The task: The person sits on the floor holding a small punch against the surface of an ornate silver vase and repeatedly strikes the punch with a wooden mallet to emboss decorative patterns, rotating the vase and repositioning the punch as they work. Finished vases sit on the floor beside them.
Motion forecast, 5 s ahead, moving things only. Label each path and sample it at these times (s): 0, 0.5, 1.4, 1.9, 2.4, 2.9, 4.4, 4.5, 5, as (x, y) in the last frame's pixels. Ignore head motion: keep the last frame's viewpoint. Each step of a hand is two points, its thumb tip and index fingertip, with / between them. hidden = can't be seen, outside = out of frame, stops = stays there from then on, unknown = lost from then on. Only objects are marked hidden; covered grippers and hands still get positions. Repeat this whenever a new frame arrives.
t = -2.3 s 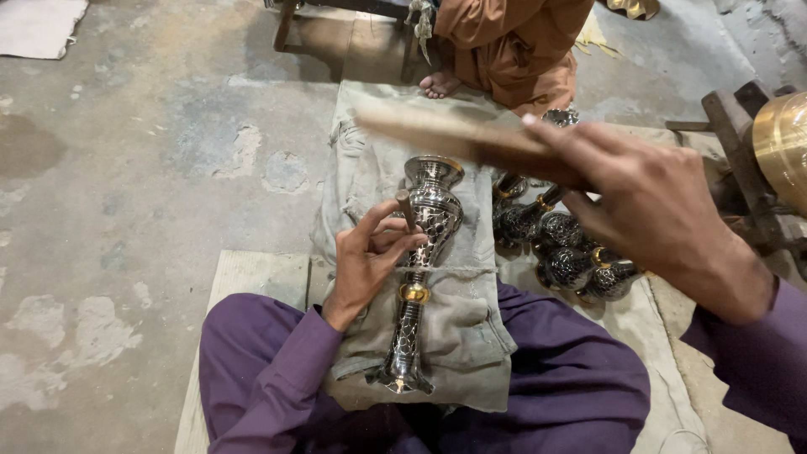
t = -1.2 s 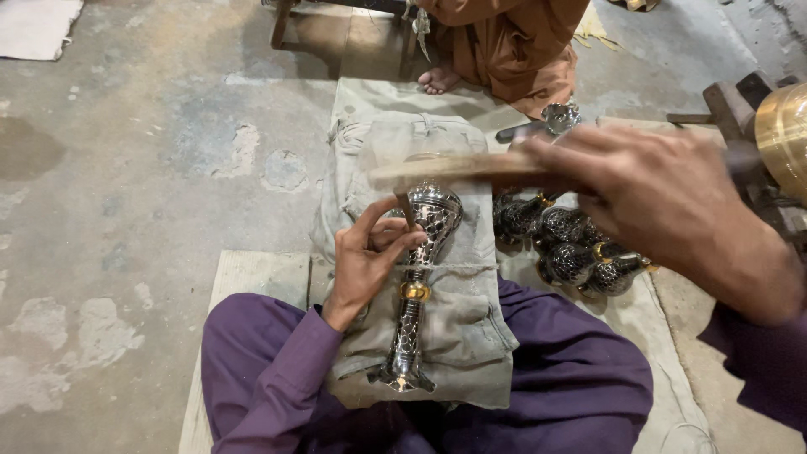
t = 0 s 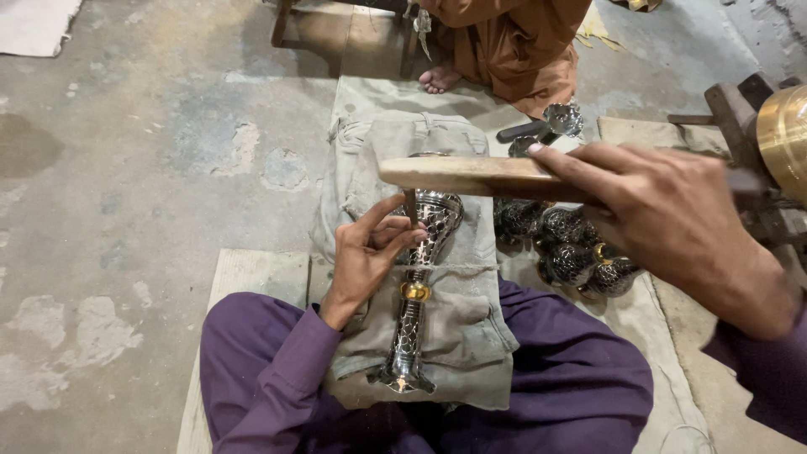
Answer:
flat wooden mallet: (542, 180) (556, 180) (519, 160) (451, 226) (395, 399) (578, 302) (535, 206) (552, 179) (541, 219)
small metal punch: (411, 207) (405, 202) (405, 202) (353, 196) (386, 206) (434, 221) stops
left hand: (416, 234)/(408, 197) (411, 229)/(404, 189) (411, 228)/(401, 189) (363, 221)/(347, 182) (391, 236)/(389, 197) (419, 247)/(433, 211) stops
right hand: (575, 201)/(542, 156) (587, 188)/(552, 151) (544, 166)/(508, 133) (504, 289)/(482, 257) (445, 406)/(435, 369) (491, 341)/(511, 326) (580, 246)/(573, 183) (582, 251)/(572, 182) (586, 257)/(577, 195)

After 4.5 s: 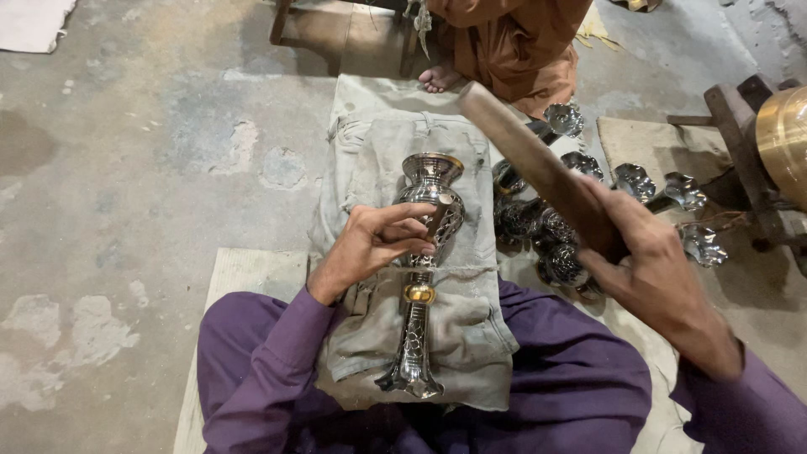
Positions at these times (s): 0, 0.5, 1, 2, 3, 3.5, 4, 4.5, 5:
flat wooden mallet: (552, 179) (541, 219) (546, 224) (571, 182) (544, 215) (549, 216) (556, 216) (574, 208) (564, 230)
right hand: (581, 252)/(572, 183) (586, 257)/(577, 196) (591, 262)/(588, 206) (581, 239)/(589, 177) (584, 255)/(563, 197) (592, 248)/(582, 190) (595, 255)/(591, 190) (600, 264)/(598, 201) (592, 269)/(590, 208)

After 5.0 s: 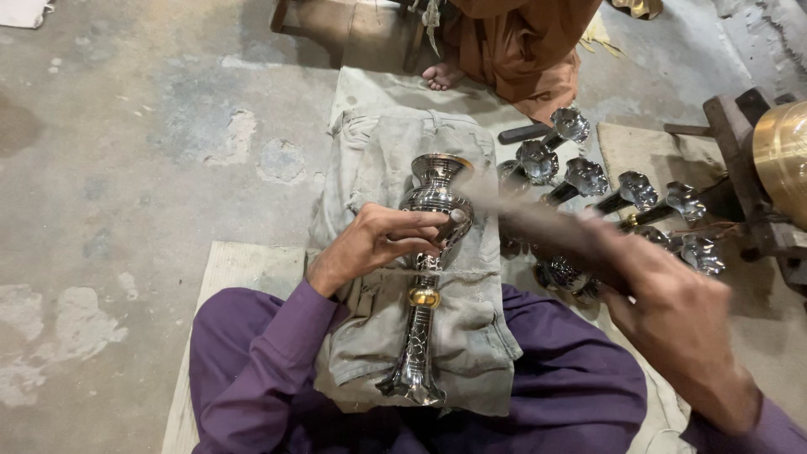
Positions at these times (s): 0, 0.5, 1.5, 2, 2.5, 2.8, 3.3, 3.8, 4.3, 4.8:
flat wooden mallet: (567, 236) (561, 247) (535, 217) (533, 225) (543, 234) (534, 224) (537, 194) (549, 172) (553, 202) (539, 216)
small metal punch: (450, 227) (449, 231) (455, 217) (458, 227) (449, 210) (447, 208) (442, 208) (446, 208) (446, 210) (444, 214)
left hand: (428, 249)/(449, 215) (427, 250)/(448, 219) (434, 243)/(454, 203) (440, 251)/(465, 213) (434, 239)/(447, 199) stops
right hand: (593, 276)/(596, 216) (598, 287)/(596, 233) (576, 264)/(562, 198) (572, 261)/(574, 212) (573, 271)/(568, 217) (575, 266)/(562, 205) (582, 244)/(579, 177) (577, 247)/(579, 177) (576, 249)/(577, 185) (576, 252)/(574, 192)

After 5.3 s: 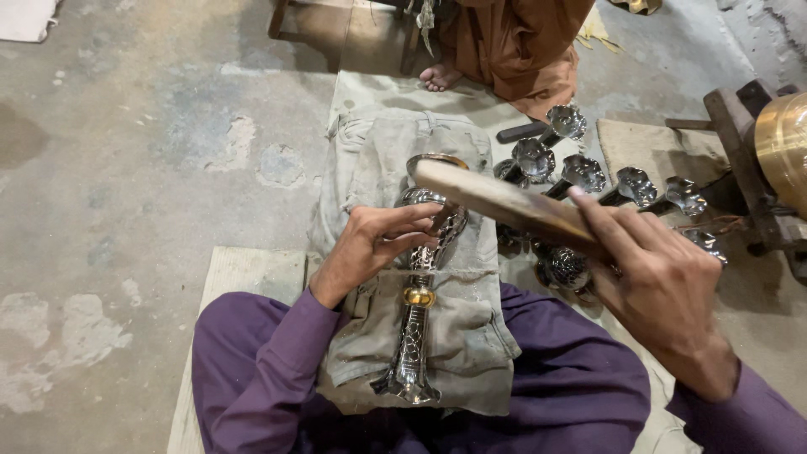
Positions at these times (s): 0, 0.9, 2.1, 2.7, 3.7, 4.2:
flat wooden mallet: (536, 214) (538, 223) (580, 163) (577, 235) (515, 175) (506, 187)
left hand: (427, 242)/(441, 204) (426, 237)/(438, 202) (431, 236)/(443, 195) (426, 226)/(433, 186) (421, 227)/(426, 192) (421, 226)/(426, 203)
right hand: (584, 253)/(582, 195) (580, 268)/(576, 208) (565, 216)/(574, 167) (488, 299)/(494, 270) (567, 221)/(566, 152) (570, 233)/(551, 171)

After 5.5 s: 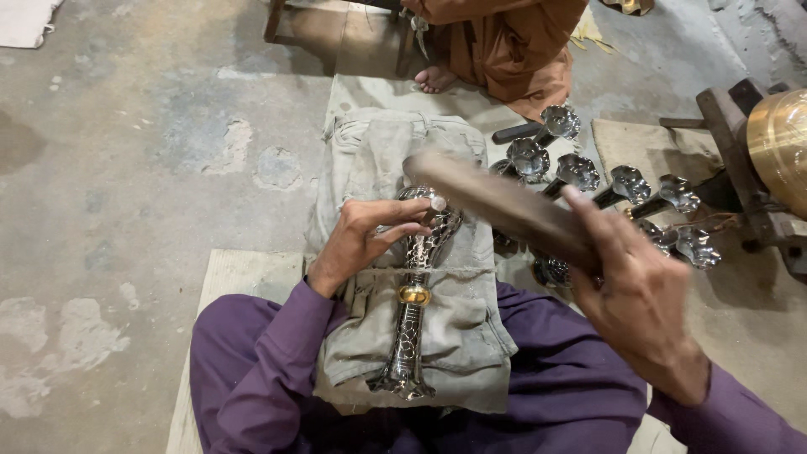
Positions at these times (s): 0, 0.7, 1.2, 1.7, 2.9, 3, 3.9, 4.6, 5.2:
flat wooden mallet: (523, 214) (530, 228) (512, 214) (599, 184) (514, 196) (520, 190) (550, 208) (537, 235) (571, 235)
left hand: (418, 228)/(426, 199) (414, 229)/(429, 204) (419, 222)/(424, 188) (421, 226)/(430, 192) (425, 218)/(434, 187) (425, 218)/(435, 189) (425, 222)/(440, 192) (428, 226)/(445, 196) (429, 226)/(447, 199)
right hand: (566, 252)/(576, 186) (559, 263)/(577, 200) (563, 248)/(531, 191) (561, 222)/(575, 177) (572, 258)/(564, 182) (572, 248)/(576, 172) (568, 272)/(596, 190) (564, 291)/(583, 236) (573, 285)/(624, 227)

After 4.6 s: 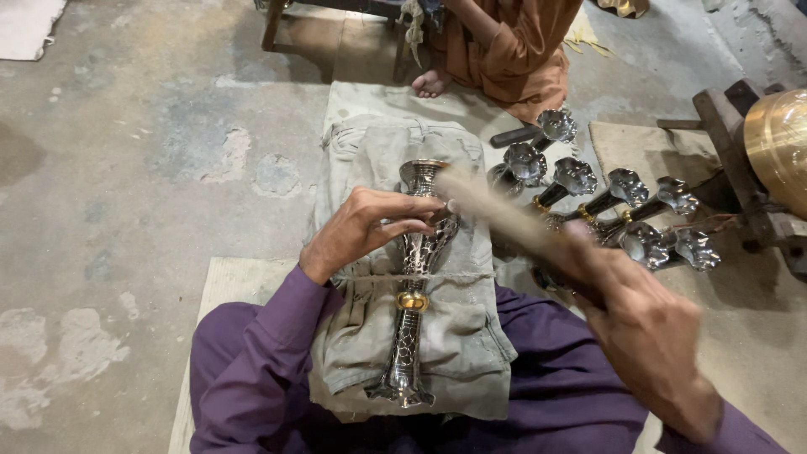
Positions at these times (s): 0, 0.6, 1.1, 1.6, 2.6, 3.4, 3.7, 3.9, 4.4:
flat wooden mallet: (536, 238) (570, 238) (535, 242) (518, 231) (526, 243) (557, 215) (568, 224) (575, 217) (543, 240)
small metal punch: (445, 213) (447, 215) (446, 214) (445, 198) (451, 194) (459, 196) (460, 199) (462, 200) (457, 207)
left hand: (426, 231)/(443, 201) (427, 231)/(445, 204) (425, 228)/(444, 201) (427, 219)/(441, 186) (435, 218)/(456, 185) (434, 220)/(456, 182) (437, 222)/(462, 186) (437, 223)/(462, 189) (435, 226)/(461, 195)
right hand: (564, 294)/(582, 239) (572, 289)/(622, 230) (567, 293)/(577, 239) (546, 278)/(537, 212) (561, 285)/(549, 234) (590, 257)/(606, 206) (580, 273)/(597, 212) (580, 276)/(613, 211) (569, 280)/(585, 230)

